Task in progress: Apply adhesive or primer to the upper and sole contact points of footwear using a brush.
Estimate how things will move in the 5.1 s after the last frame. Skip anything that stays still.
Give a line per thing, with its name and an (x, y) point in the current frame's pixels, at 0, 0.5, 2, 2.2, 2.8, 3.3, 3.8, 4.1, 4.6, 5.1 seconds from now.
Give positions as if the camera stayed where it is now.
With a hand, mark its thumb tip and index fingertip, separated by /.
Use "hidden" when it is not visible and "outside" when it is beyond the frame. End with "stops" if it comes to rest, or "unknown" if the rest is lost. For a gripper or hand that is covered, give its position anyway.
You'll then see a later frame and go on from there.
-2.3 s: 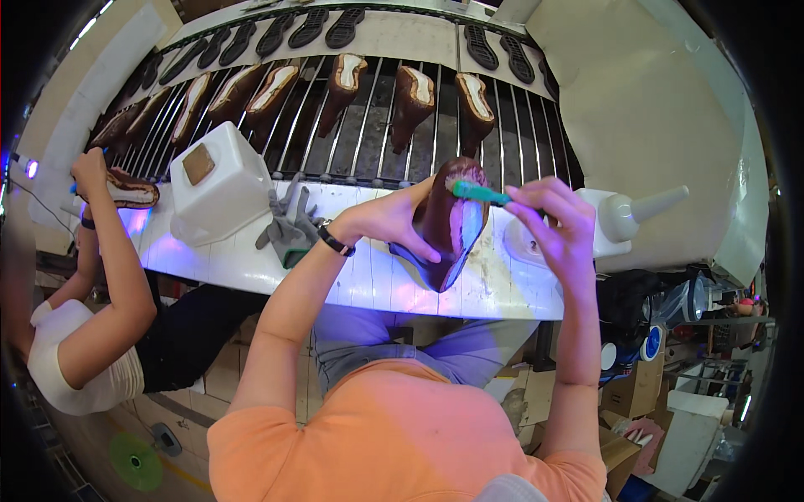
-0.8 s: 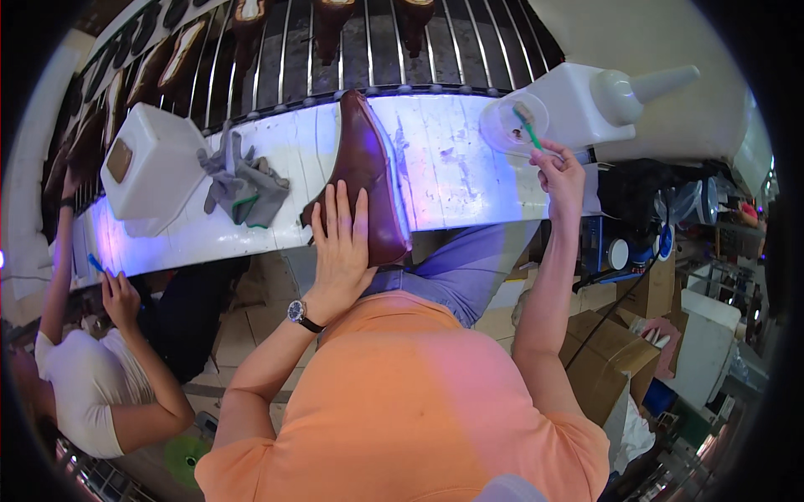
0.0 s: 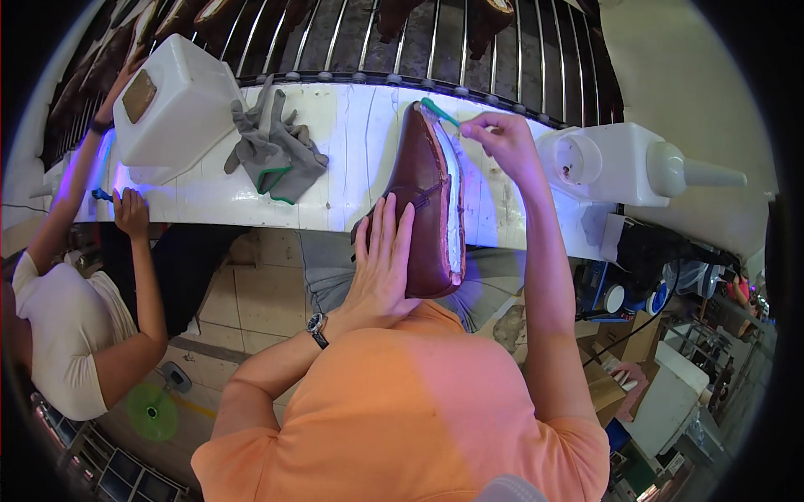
brown leather ankle boot: (422, 207) hidden hidden (420, 206) (422, 202) (423, 198) (412, 190) (401, 187) (373, 180) (343, 178)
green toothbrush: (452, 120) (462, 138) (472, 211) (468, 206) (476, 251) (468, 236) (442, 192) (447, 214) (414, 191) (374, 170)
right hand: (463, 130)/(463, 130) (474, 142)/(472, 142) (486, 216)/(483, 210) (487, 211)/(486, 207) (490, 244)/(486, 235) (484, 230)/(480, 220) (466, 185)/(457, 172) (462, 202)/(449, 187) (432, 164)/(423, 151) (392, 138)/(383, 129)

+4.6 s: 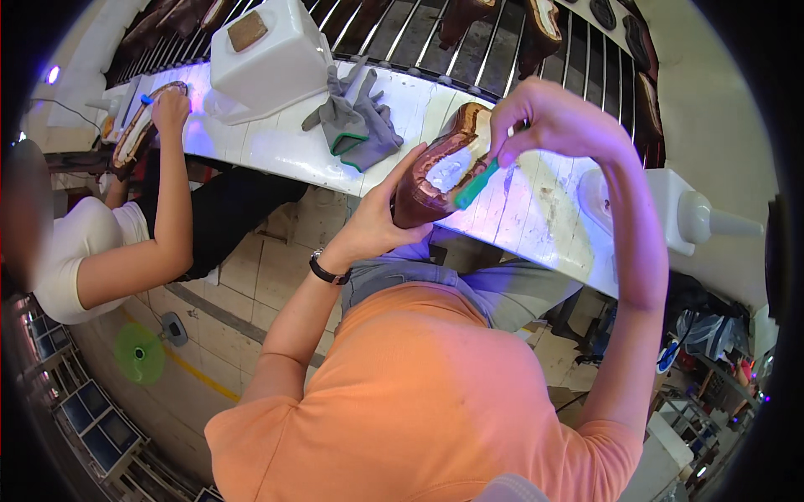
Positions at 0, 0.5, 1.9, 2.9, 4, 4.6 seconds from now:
brown leather ankle boot: (440, 169) (412, 163) (470, 184) (470, 173) stops
green toothbrush: (484, 177) (456, 147) (619, 273) (614, 282) (616, 278) (589, 243)
left hand: (430, 230)/(425, 145) (408, 207)/(403, 156) (526, 189)/(536, 118) (440, 125)/(438, 97) (500, 127)/(502, 63) (478, 137)/(467, 85)
right hand: (504, 157)/(498, 145) (478, 125)/(471, 117) (619, 279)/(615, 267) (612, 288)/(607, 274) (615, 285)/(609, 272) (589, 248)/(581, 238)

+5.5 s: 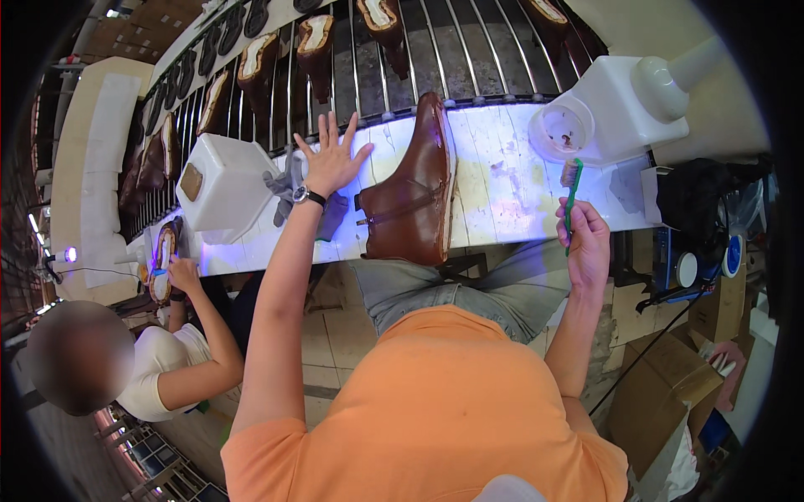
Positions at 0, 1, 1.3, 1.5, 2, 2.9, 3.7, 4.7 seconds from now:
brown leather ankle boot: (415, 195) (419, 190) (420, 189) (422, 188) (420, 188) (403, 167) (440, 182) (482, 22)
green toothbrush: (572, 198) (461, 127) (482, 166) (466, 120) (461, 124) (518, 211) (576, 173) (572, 197)
left hand: (370, 146)/(350, 113) (424, 265)/(394, 198) (410, 252)/(397, 196) (410, 254)/(398, 196) (410, 252)/(396, 194) (409, 232)/(379, 189) (431, 254)/(417, 197) (445, 118)/(390, 84)
right hand: (574, 204)/(562, 196) (469, 138)/(467, 136) (488, 169)/(485, 168) (477, 134)/(475, 132) (472, 137)/(471, 135) (518, 217)/(512, 216) (576, 188)/(579, 182) (598, 206)/(621, 189)

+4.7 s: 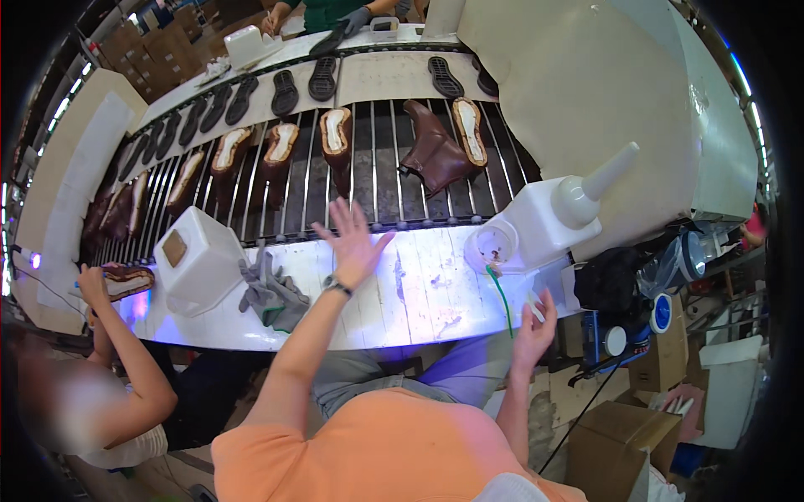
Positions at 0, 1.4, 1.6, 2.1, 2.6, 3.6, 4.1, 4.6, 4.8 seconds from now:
brown leather ankle boot: (435, 153) (427, 151) (426, 152) (423, 148) (424, 141) (414, 141) (417, 140) (395, 135) (386, 137)
left hand: (394, 238)/(352, 203) (426, 152)/(406, 139) (428, 156)/(417, 132) (425, 196)/(423, 168) (433, 169)/(425, 141) (417, 180)/(425, 158) (416, 175)/(408, 137) (406, 149)/(385, 142) (404, 157)/(382, 147)
right hand: (522, 305)/(542, 289) (421, 186)/(445, 191) (425, 191)/(444, 191) (425, 190)/(440, 187) (420, 188)/(432, 186) (411, 237)/(417, 216) (403, 294)/(406, 274) (431, 291)/(435, 270) (441, 297)/(443, 277)

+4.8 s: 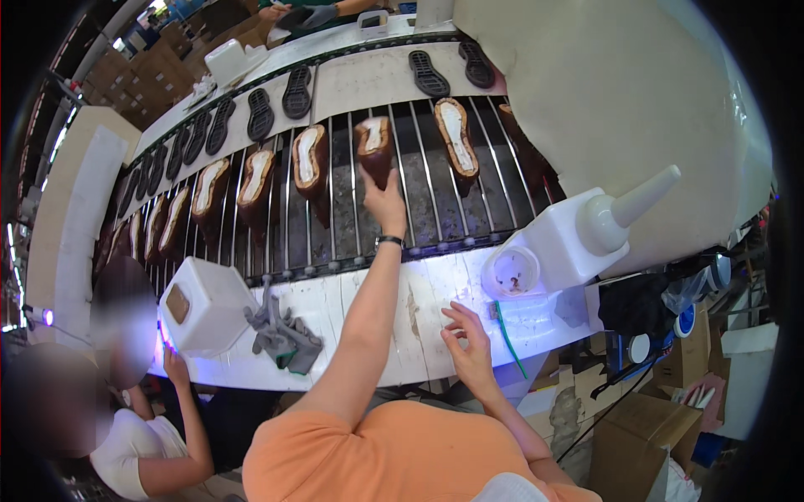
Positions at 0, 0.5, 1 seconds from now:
left hand: (394, 173)/(369, 164) (297, 191)/(343, 168) unknown
right hand: (443, 334)/(444, 311) (428, 323)/(425, 303) (413, 322)/(410, 304)

